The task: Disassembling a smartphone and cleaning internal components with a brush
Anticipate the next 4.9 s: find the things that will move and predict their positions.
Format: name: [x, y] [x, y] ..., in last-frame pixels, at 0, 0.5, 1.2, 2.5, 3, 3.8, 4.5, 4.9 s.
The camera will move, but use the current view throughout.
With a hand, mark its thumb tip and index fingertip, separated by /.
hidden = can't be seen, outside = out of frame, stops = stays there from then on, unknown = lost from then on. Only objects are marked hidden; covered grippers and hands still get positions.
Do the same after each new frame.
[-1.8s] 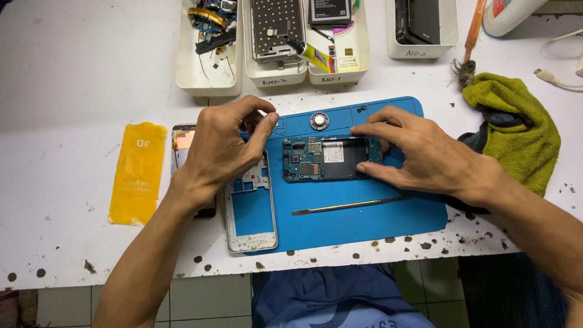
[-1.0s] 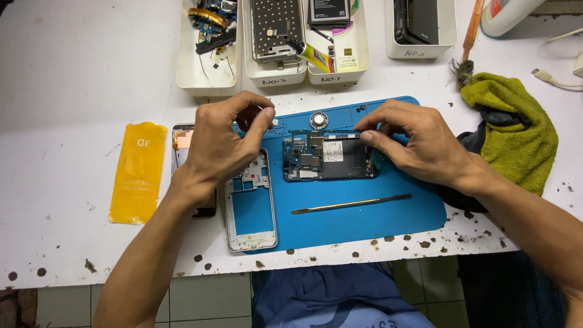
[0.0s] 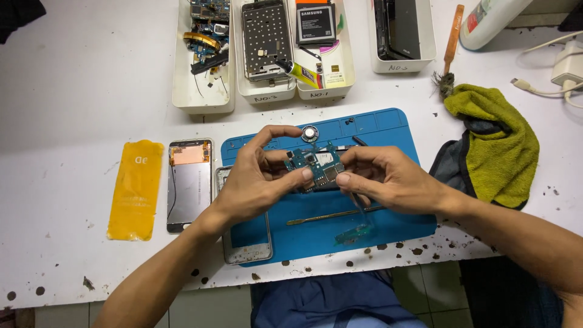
teal phone circuit board: [322, 170] [327, 166] [330, 161] [330, 162] [329, 159] [337, 144] [329, 155] [333, 154]
left hand: [310, 177]/[303, 135] [280, 131]/[292, 126] [287, 141]/[294, 125] [296, 148]/[299, 153] [297, 157]/[310, 137] [267, 119]/[286, 148] [302, 164]/[299, 142] [284, 136]/[294, 141]
right hand: [340, 180]/[331, 179] [342, 173]/[336, 179] [340, 175]/[332, 177] [342, 170]/[339, 181] [341, 170]/[338, 182] [351, 155]/[346, 167] [343, 165]/[346, 177] [347, 162]/[344, 174]

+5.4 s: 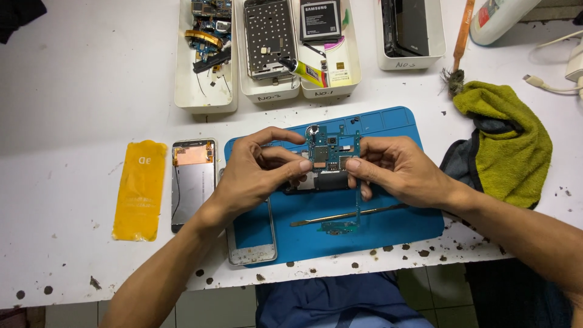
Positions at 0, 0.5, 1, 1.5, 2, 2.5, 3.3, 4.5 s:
teal phone circuit board: [336, 155] [344, 138] [346, 137] [325, 165] [297, 145] [296, 143] [298, 145] [331, 158]
left hand: [307, 166]/[304, 141] [268, 121]/[278, 127] [284, 139]/[265, 101] [297, 161]/[304, 134] [273, 141]/[275, 120] [272, 139]/[275, 117] [277, 140]/[279, 121] [308, 157]/[310, 129]
right hand: [349, 164]/[352, 177] [359, 151]/[356, 162] [364, 145]/[363, 158] [356, 163]/[339, 171] [385, 122]/[375, 100] [378, 154]/[366, 127] [371, 136]/[371, 141] [355, 157]/[335, 134]

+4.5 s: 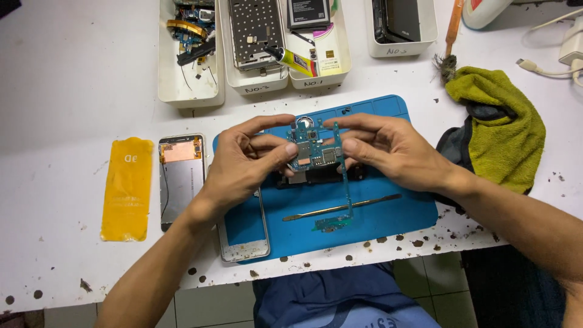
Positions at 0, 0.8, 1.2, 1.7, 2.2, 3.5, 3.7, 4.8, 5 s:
teal phone circuit board: [320, 150] [327, 152] [326, 162] [332, 167] [333, 173] [343, 140] [344, 149] [325, 161] [324, 161]
left hand: [296, 150]/[298, 121] [272, 121]/[291, 145] [304, 161]/[316, 153] [315, 170]/[326, 163] [307, 174]/[324, 161] [271, 140]/[266, 113] [266, 139]/[274, 165] [299, 166]/[304, 129] [299, 165]/[306, 135]
right hand: [345, 148]/[324, 125] [349, 146]/[335, 134] [344, 158]/[328, 144] [339, 164]/[329, 159] [349, 183]/[335, 171] [367, 145]/[363, 123] [371, 141]/[362, 124] [354, 161]/[340, 139] [351, 161]/[339, 139]

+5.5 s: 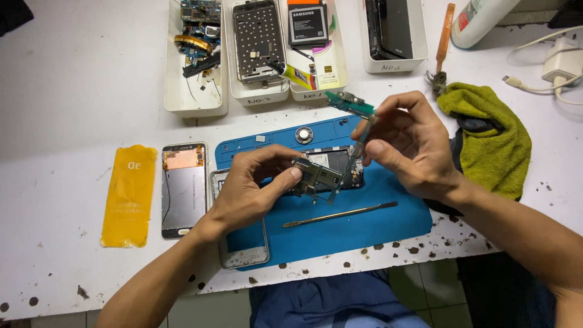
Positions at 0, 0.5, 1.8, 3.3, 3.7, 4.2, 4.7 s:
teal phone circuit board: [322, 177] [316, 179] [279, 136] [302, 143] [314, 160] [318, 173] [322, 175]
left hand: [297, 170]/[310, 158] [296, 167]/[310, 158] [285, 154]/[269, 118] [290, 159]/[291, 145] [298, 171]/[303, 159] [305, 180]/[313, 170] [298, 161]/[305, 157]
right hand: [371, 144]/[378, 111] [373, 130]/[359, 126] [354, 151]/[355, 150] [347, 150]/[343, 177] [345, 157]/[354, 174] [342, 174]/[335, 173] [344, 176]/[339, 177]

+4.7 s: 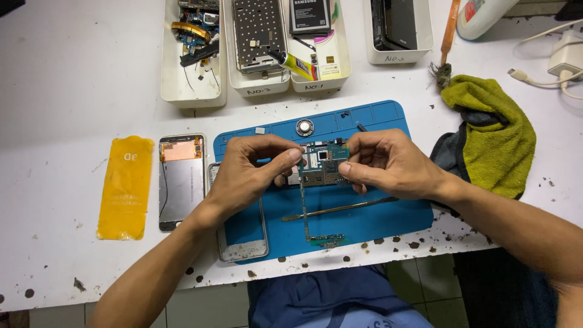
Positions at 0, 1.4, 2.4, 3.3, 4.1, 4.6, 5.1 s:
teal phone circuit board: [322, 168] [323, 166] [311, 160] [305, 158] [270, 130] [258, 125] [260, 124]
worn orange-handled brush: [447, 39] [447, 39] [447, 39] [443, 55] [390, 105] [381, 131] [379, 126]
left hand: [298, 153]/[306, 150] [297, 151]/[309, 133] [302, 160]/[305, 137] [297, 159]/[297, 138] [279, 143]/[273, 121] [267, 130]/[259, 119] [269, 130]/[262, 120]
right hand: [345, 170]/[341, 171] [344, 166]/[338, 166] [467, 35]/[475, 32] [470, 49]/[444, 45] [413, 111]/[402, 89] [399, 137]/[392, 120] [400, 129]/[400, 113]

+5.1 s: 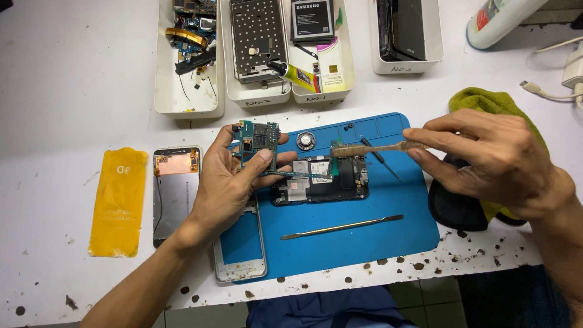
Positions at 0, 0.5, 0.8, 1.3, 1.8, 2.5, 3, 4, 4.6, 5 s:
teal phone circuit board: [261, 143] [260, 143] [259, 143] [259, 143] [275, 158] [286, 176] [288, 175] [288, 181] stops
worn orange-handled brush: [387, 149] [386, 154] [389, 152] [395, 120] [391, 154] [372, 162] [375, 147] [389, 151] [401, 154] [404, 149]
left hand: [270, 150]/[262, 138] [271, 151]/[263, 139] [271, 151]/[263, 139] [270, 150]/[259, 141] [284, 168]/[276, 149] [284, 171]/[279, 156] [290, 187]/[290, 150] [288, 208]/[287, 152] [289, 210]/[287, 158] [289, 210]/[287, 158]
right hand: [409, 149]/[409, 134] [408, 156]/[406, 140] [411, 157]/[410, 140] [416, 125]/[417, 113] [386, 181]/[379, 152] [365, 172]/[358, 153] [375, 171]/[365, 169] [408, 157]/[386, 145] [412, 156]/[421, 146] [414, 149]/[427, 138]

